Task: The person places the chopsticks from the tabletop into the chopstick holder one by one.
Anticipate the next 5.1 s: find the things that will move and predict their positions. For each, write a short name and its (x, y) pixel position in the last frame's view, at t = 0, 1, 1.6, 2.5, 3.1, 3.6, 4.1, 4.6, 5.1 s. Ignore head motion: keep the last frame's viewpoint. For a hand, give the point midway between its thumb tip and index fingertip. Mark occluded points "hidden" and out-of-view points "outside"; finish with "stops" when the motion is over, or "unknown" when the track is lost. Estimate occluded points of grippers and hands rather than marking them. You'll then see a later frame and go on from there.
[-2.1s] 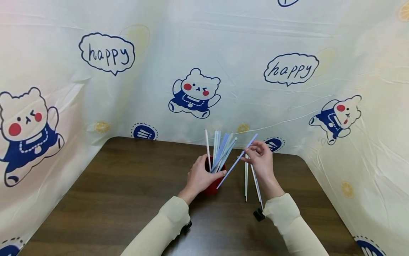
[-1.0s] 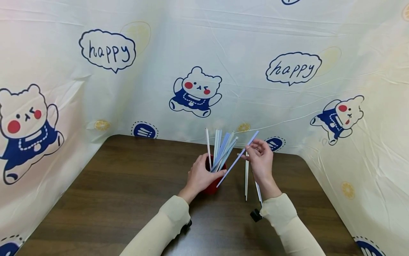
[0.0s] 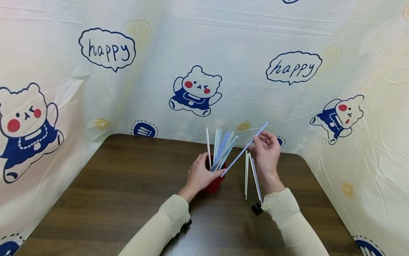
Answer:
blue plastic chopstick: (245, 149) (244, 149) (230, 158) stops
right hand: (251, 134) (247, 139) (224, 158) (249, 164) (246, 176) (246, 174) (249, 174) stops

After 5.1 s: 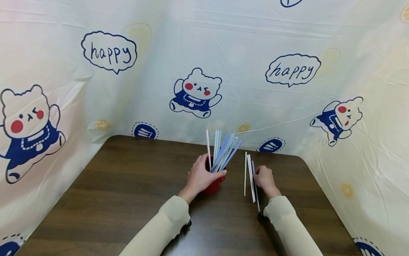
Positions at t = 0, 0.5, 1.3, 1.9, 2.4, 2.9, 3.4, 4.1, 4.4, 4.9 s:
blue plastic chopstick: (256, 186) (260, 193) (260, 192) (255, 176) (254, 166) (252, 163) (247, 159) (242, 160) (240, 161) (238, 162)
right hand: (250, 176) (256, 180) (255, 181) (256, 166) (258, 155) (255, 153) (251, 150) (244, 151) (242, 152) (239, 152)

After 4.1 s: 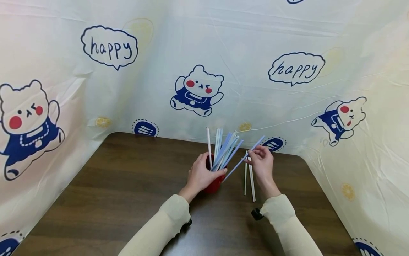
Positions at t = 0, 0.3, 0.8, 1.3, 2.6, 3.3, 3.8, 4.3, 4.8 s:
blue plastic chopstick: (243, 159) (241, 160) (239, 161) (239, 161) (249, 145) (243, 148) (229, 156) hidden hidden
right hand: (246, 150) (243, 151) (241, 151) (240, 150) (252, 135) (242, 143) (226, 157) (242, 159) (249, 168)

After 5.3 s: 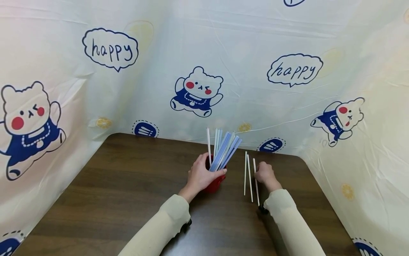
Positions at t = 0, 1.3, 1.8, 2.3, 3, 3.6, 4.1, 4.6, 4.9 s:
white plastic chopstick: (256, 182) (251, 163) (246, 155) (241, 151) (246, 147) (245, 143) (238, 143) (222, 147) (219, 153)
right hand: (254, 175) (249, 155) (247, 148) (245, 144) (249, 141) (246, 140) (242, 139) (223, 149) (218, 157)

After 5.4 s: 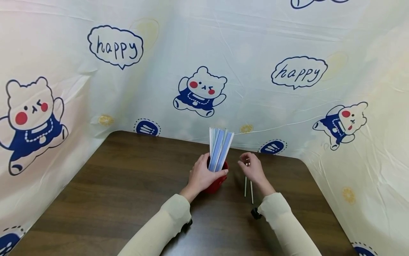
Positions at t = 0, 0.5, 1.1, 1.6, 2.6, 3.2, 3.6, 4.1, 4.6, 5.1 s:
pinkish-white plastic chopstick: (251, 181) (251, 179) (248, 180) (246, 179) (248, 180) (250, 182) (250, 184) (251, 186) (251, 178) (248, 170)
right hand: (234, 160) (242, 171) (240, 173) (238, 173) (238, 172) (242, 178) (240, 183) (243, 182) (243, 173) (240, 160)

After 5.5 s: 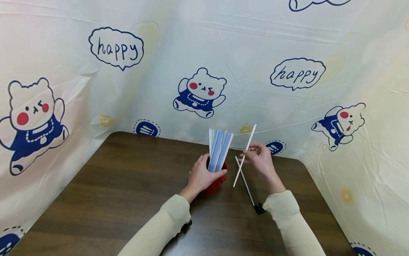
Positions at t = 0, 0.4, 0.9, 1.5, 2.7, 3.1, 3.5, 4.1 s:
pinkish-white plastic chopstick: (245, 155) (246, 142) (247, 135) (245, 135) (240, 139) (240, 138) (232, 148) (225, 153)
right hand: (240, 150) (242, 138) (243, 131) (240, 133) (236, 136) (234, 136) (226, 147) (223, 156)

